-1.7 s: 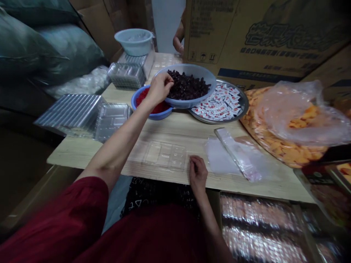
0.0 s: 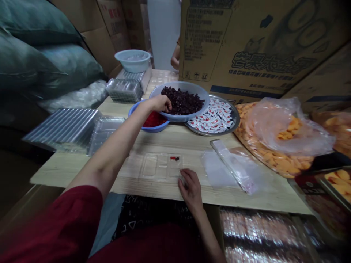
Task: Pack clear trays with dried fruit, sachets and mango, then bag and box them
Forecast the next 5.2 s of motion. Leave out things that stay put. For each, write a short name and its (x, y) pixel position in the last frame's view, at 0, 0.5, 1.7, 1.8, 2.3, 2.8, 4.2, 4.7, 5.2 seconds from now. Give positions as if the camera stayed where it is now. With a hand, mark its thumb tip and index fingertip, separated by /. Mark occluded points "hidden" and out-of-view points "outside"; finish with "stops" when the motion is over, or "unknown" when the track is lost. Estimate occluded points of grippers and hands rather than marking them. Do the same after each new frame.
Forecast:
white and red sachet: hidden hidden hidden hidden hidden hidden hidden (214, 119) (162, 154)
red dried fruit piece: hidden hidden hidden hidden (149, 117) (175, 172) stops
dark dried fruit piece: (169, 110) (178, 141) (177, 164) stops
left hand: (167, 112)/(170, 111) (176, 142)/(176, 141) (151, 118)/(151, 118) (152, 122)/(151, 121) (150, 117)/(149, 116) (177, 175)/(178, 175) (140, 167)/(141, 169) (140, 165)/(142, 167) (162, 153)/(161, 154)
right hand: (181, 180)/(179, 172) (182, 180)/(180, 172) (182, 179)/(180, 172) (182, 179)/(180, 172) (182, 179)/(180, 172) (183, 179)/(180, 172) (204, 128)/(203, 125) (208, 117)/(208, 119) (173, 161)/(173, 158)

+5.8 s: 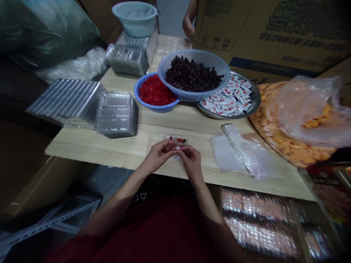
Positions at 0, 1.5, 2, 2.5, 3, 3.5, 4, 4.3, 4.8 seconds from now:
orange mango slice: hidden hidden hidden hidden (328, 118) (212, 133) (151, 140) stops
white and red sachet: (178, 149) (168, 153) stops
left hand: (176, 149)/(176, 145) (135, 151)/(136, 145) (139, 151)/(138, 146) (139, 151)/(138, 145) (139, 151)/(139, 147) (156, 141)/(155, 137) (152, 141)/(150, 137) (154, 141)/(155, 137) (151, 142)/(151, 135)
right hand: (177, 151)/(179, 151) (341, 106)/(342, 102) unknown

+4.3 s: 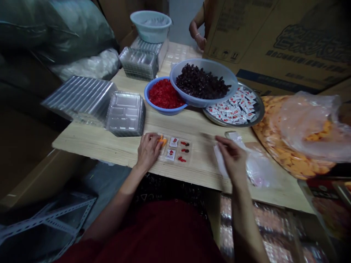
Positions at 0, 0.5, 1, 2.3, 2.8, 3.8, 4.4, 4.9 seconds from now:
clear tray lid: (124, 111) (124, 111) (124, 111) (124, 111) (124, 111) (124, 111) (126, 112) (132, 119)
orange mango slice: hidden hidden (313, 143) hidden hidden (164, 156) stops
left hand: (161, 142)/(162, 138) (159, 143)/(159, 136) (154, 146)/(156, 142) (163, 143)/(165, 136) (184, 152)/(186, 137) (132, 128)/(132, 132) (124, 122)/(125, 123) (88, 125)/(95, 127)

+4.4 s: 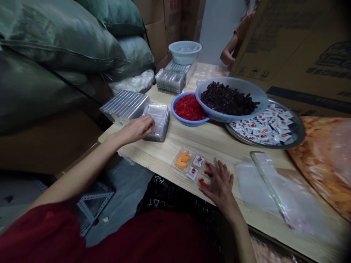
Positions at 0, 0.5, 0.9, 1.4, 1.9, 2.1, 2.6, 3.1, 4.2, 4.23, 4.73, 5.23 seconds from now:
clear compartment tray: (193, 167) (193, 167) (193, 167) (193, 167) (193, 161) (192, 160) (193, 155) (192, 158) (202, 167) (201, 166) (196, 162) (211, 161)
clear tray lid: (155, 119) (162, 125) (191, 174) (192, 159) (193, 160) (193, 159) (193, 154) (192, 157) (202, 167) (201, 166) (196, 162) (211, 161)
clear plastic bag: (259, 185) (259, 185) (259, 185) (259, 185) (259, 185) (259, 185) (259, 185) (259, 185) (259, 185) (259, 185) (257, 177) (263, 182)
orange mango slice: (185, 157) (185, 157) (185, 157) (185, 157) (184, 152) (182, 151) (182, 151) (182, 151) (190, 161) (189, 160) (186, 157) (198, 157)
orange mango slice: (181, 164) (181, 164) (181, 164) (181, 164) (182, 160) (180, 158) (182, 158) (181, 159) (187, 172) (187, 171) (183, 168) (196, 168)
white and red sachet: (199, 161) (199, 161) (199, 161) (199, 161) (197, 154) (196, 152) (196, 149) (195, 152) (203, 160) (203, 159) (198, 154) (211, 153)
white and red sachet: (192, 172) (192, 172) (192, 172) (192, 172) (193, 165) (193, 164) (194, 160) (192, 164) (204, 176) (203, 175) (199, 169) (213, 169)
red dried fruit piece: (208, 164) (208, 164) (208, 164) (207, 160) (207, 157) (205, 152) (204, 150) (205, 155) (216, 160) (215, 158) (210, 153) (224, 153)
red dried fruit piece: (206, 172) (206, 172) (206, 172) (206, 168) (206, 165) (206, 160) (205, 162) (204, 163) (215, 170) (214, 169) (209, 163) (223, 162)
red dried fruit piece: (202, 182) (202, 182) (202, 182) (202, 182) (206, 172) (204, 168) (205, 165) (203, 170) (219, 181) (218, 179) (215, 173) (231, 174)
dark dried fruit piece: (212, 161) (212, 161) (212, 161) (211, 160) (211, 158) (209, 153) (208, 151) (209, 157) (221, 162) (221, 160) (215, 154) (230, 154)
dark dried fruit piece: (210, 168) (210, 168) (210, 168) (210, 167) (211, 165) (209, 160) (208, 162) (207, 164) (222, 173) (221, 171) (216, 164) (232, 165)
left hand: (153, 127)/(153, 128) (134, 127)/(137, 128) (170, 155)/(169, 148) (175, 149)/(171, 148) (175, 157)/(174, 153) (175, 155)/(175, 149) (176, 152)/(176, 145) (177, 151)/(178, 145) (193, 167)/(193, 164) (193, 166)/(193, 162) (188, 162)/(189, 159) (201, 162)/(200, 159)
right hand: (203, 185)/(210, 165) (212, 171)/(217, 155) (217, 183)/(219, 175) (209, 177)/(215, 163) (212, 167)/(218, 161) (210, 163)/(215, 157) (210, 152)/(212, 148) (211, 161)/(214, 155) (237, 180)/(239, 177) (237, 182)/(240, 179) (241, 179)/(248, 185) (260, 175)/(263, 183)

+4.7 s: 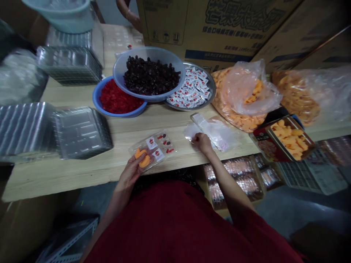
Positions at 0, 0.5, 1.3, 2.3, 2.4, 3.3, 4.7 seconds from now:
clear compartment tray: (153, 150) (164, 143) (174, 139) (183, 144) (183, 144) (191, 138) (238, 157)
clear tray lid: (153, 150) (164, 143) (174, 139) (183, 144) (183, 144) (191, 138) (239, 157)
clear plastic bag: (200, 133) (203, 135) (204, 134) (202, 135) (202, 135) (196, 137) (235, 155)
orange mango slice: (140, 153) (151, 147) (163, 143) (175, 146) (174, 146) (181, 141) (248, 158)
orange mango slice: (145, 161) (156, 155) (169, 151) (179, 155) (179, 155) (182, 149) (251, 165)
white and red sachet: (151, 142) (161, 136) (173, 133) (184, 138) (184, 138) (191, 133) hidden
white and red sachet: (157, 154) (168, 148) (179, 143) (189, 150) (189, 150) hidden hidden
red dried fruit piece: (160, 137) (170, 131) (178, 127) hidden hidden hidden hidden
red dried fruit piece: (165, 143) (174, 137) (182, 133) hidden hidden hidden hidden
red dried fruit piece: (169, 150) (180, 144) (187, 139) hidden hidden hidden hidden
dark dried fruit piece: (165, 135) (174, 130) (181, 126) hidden hidden hidden hidden
dark dried fruit piece: (168, 143) (179, 137) (185, 132) hidden hidden hidden hidden
left hand: (146, 155)/(146, 151) (156, 149)/(156, 145) (170, 144)/(167, 141) (182, 149)/(180, 147) (182, 148)/(180, 146) unknown
right hand: (191, 141)/(195, 142) (199, 133)/(202, 136) (196, 135)/(196, 137) (191, 136)/(190, 138) (191, 137)/(190, 140) (188, 149)/(185, 150) (265, 170)/(254, 162)

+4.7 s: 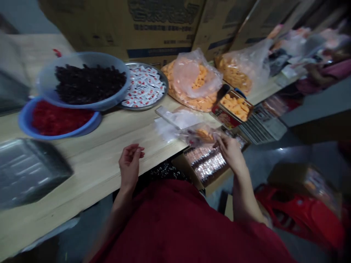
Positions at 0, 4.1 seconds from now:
clear compartment tray: (199, 134) (210, 144)
clear tray lid: (199, 134) (210, 144)
clear plastic bag: (199, 134) (210, 144)
left hand: (140, 149)/(137, 146) (207, 144)/(203, 142)
right hand: (217, 137)/(211, 134) (223, 150)/(225, 150)

